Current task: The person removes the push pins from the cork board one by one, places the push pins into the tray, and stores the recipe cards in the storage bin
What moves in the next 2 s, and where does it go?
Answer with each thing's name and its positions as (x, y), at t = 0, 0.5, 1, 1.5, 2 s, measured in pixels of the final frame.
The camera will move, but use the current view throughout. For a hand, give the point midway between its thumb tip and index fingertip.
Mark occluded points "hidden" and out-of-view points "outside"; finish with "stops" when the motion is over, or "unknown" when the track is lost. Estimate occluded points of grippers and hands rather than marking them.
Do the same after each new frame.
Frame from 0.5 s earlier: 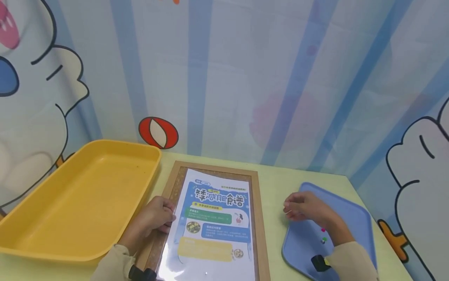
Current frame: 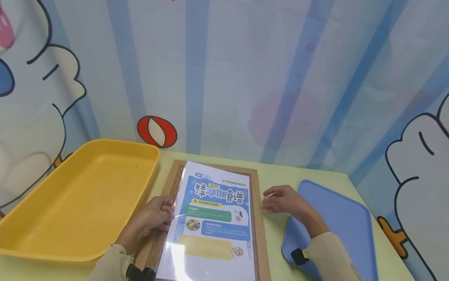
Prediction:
stack of laminated recipe cards: (210, 221) (212, 219) (212, 218) (212, 213) (200, 209)
left hand: (177, 209) (178, 209) (179, 206) (177, 198) (164, 196)
right hand: (260, 193) (249, 198) (251, 199) (252, 194) (243, 188)

